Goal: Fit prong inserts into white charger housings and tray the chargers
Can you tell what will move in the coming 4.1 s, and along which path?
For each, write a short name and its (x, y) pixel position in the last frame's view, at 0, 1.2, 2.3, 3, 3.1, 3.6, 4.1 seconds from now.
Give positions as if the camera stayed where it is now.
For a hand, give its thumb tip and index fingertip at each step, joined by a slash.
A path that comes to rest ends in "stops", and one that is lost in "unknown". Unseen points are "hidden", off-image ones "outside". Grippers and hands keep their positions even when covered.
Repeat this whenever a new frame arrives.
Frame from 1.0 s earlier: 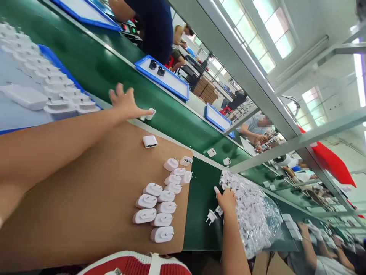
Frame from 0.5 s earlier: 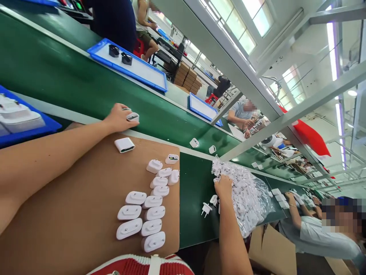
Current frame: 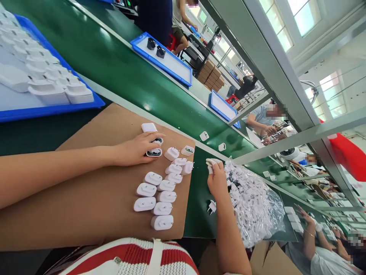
white charger housing: (154, 153) (135, 155) (152, 173) stops
white charger housing: (157, 141) (146, 141) (155, 144) (153, 146) (151, 147) stops
white prong insert: (211, 164) (146, 153) (154, 171) stops
white prong insert: hidden hidden (210, 180) (166, 138) (159, 138) (158, 142) (155, 146)
left hand: (156, 157)/(154, 156) (141, 158)/(139, 160) (157, 150)/(156, 145) (151, 155)/(158, 143) (151, 155)/(152, 143) (150, 151)/(147, 149) (150, 151)/(144, 149)
right hand: (212, 169)/(206, 161) (158, 155)/(150, 159) (207, 183)/(209, 174) (161, 141)/(166, 132) (160, 143)/(159, 134) (163, 147)/(157, 139) (165, 147)/(162, 152)

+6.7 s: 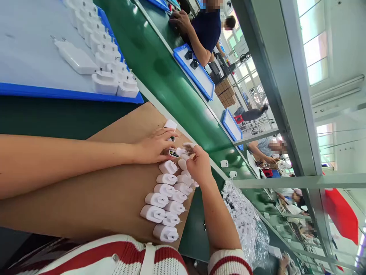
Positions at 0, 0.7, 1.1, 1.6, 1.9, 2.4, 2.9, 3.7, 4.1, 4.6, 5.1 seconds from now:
white prong insert: hidden hidden hidden hidden (211, 224) (200, 150) (180, 139) (174, 140) stops
left hand: (173, 157)/(173, 152) (172, 158)/(172, 153) (172, 157)/(172, 153) (168, 155)/(178, 138) (170, 145)/(172, 137) (167, 146)/(174, 134) (167, 147)/(169, 140) (167, 144)/(163, 144) stops
right hand: (188, 158)/(182, 148) (187, 158)/(179, 156) (181, 156)/(179, 158) (216, 197)/(213, 193) (214, 229)/(210, 217) (195, 152)/(197, 148) (182, 142)/(178, 139) (181, 141)/(175, 142) (182, 141)/(178, 145) (182, 141)/(180, 144) (180, 142)/(175, 142)

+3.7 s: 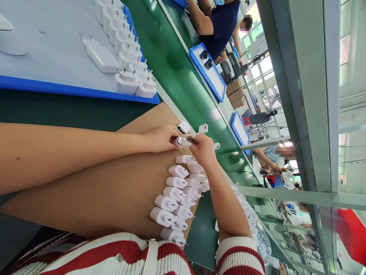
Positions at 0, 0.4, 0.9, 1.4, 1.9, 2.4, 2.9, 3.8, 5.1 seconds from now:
white charger housing: (178, 141) (178, 141) (180, 141) (179, 141) (185, 153) (185, 158) stops
white charger housing: (217, 146) (217, 146) (217, 146) (217, 146) (217, 146) (217, 146) (229, 150) (177, 154) (162, 152)
white charger housing: (203, 128) (203, 128) (203, 128) (203, 128) (203, 128) (212, 129) (218, 129) (175, 137) (175, 137)
white prong insert: (185, 142) (184, 142) (186, 141) (184, 141) (189, 152) (188, 157) stops
white prong insert: hidden hidden hidden hidden hidden hidden (219, 221) (205, 161) (176, 153)
left hand: (179, 147)/(175, 146) (179, 147)/(173, 145) (180, 146)/(174, 146) (180, 148)/(173, 146) (185, 161)/(184, 156) unknown
right hand: (192, 145)/(187, 145) (193, 145)/(190, 149) (194, 144)/(192, 148) (191, 145)/(187, 145) (203, 148)/(201, 141) (223, 232)/(223, 227) (221, 224)/(220, 213) (198, 158)/(200, 151) (182, 156)/(175, 151)

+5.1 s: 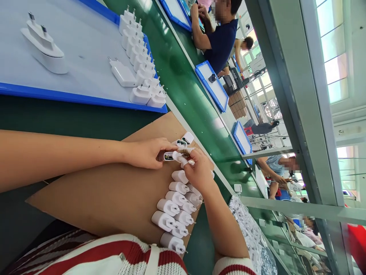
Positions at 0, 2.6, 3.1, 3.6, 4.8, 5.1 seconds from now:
white charger housing: (169, 157) (162, 182) stops
white charger housing: (181, 143) (181, 143) (176, 152) hidden (177, 151) (178, 152)
white prong insert: (180, 158) (166, 181) stops
white prong insert: hidden hidden (232, 211) (226, 213) (188, 149) (187, 150)
left hand: (166, 167)/(180, 155) (179, 149)/(184, 132) (186, 164)/(182, 147) unknown
right hand: (186, 162)/(180, 157) (232, 217)/(233, 216) (231, 219)/(234, 212) (227, 219)/(228, 206) (194, 156)/(189, 153) (195, 158)/(191, 159)

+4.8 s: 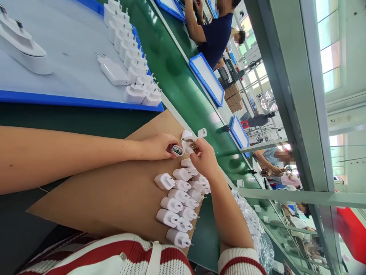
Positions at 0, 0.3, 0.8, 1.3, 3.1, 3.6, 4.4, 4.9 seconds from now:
white charger housing: (177, 150) (177, 150) (176, 150) (176, 149) hidden (174, 174) stops
white charger housing: (202, 133) (202, 133) (202, 133) (202, 133) hidden hidden (178, 143) (181, 164)
white prong insert: (187, 147) (186, 148) (181, 150) (181, 149) hidden (177, 173) stops
clear plastic bag of prong inserts: (250, 227) (250, 227) (250, 227) (250, 227) (270, 243) (267, 237) (262, 236) (262, 236)
right hand: (194, 153)/(188, 151) (195, 155)/(191, 156) (190, 154)/(185, 157) (187, 154)/(183, 157) (308, 237)/(304, 237) (308, 248)/(307, 250) (224, 186)/(222, 180) (223, 180)/(228, 175)

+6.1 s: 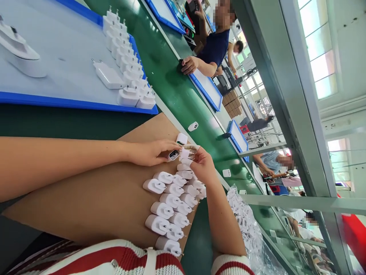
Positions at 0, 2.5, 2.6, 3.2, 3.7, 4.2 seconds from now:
white charger housing: (173, 155) (170, 168) stops
white charger housing: (193, 126) (170, 138) (170, 144) (172, 153) (170, 148) (170, 148)
white prong insert: (185, 156) (174, 167) stops
white prong insert: hidden (220, 207) (221, 200) (197, 158) (182, 148) (175, 146)
left hand: (173, 163)/(181, 154) (171, 143)/(166, 136) (171, 150)/(166, 143) (173, 158)/(172, 155) (171, 154)/(166, 152) (170, 152)/(163, 152)
right hand: (180, 162)/(181, 147) (219, 206)/(223, 200) (220, 200)/(226, 192) (194, 157)/(194, 153) (181, 149)/(178, 146) (182, 150)/(176, 154)

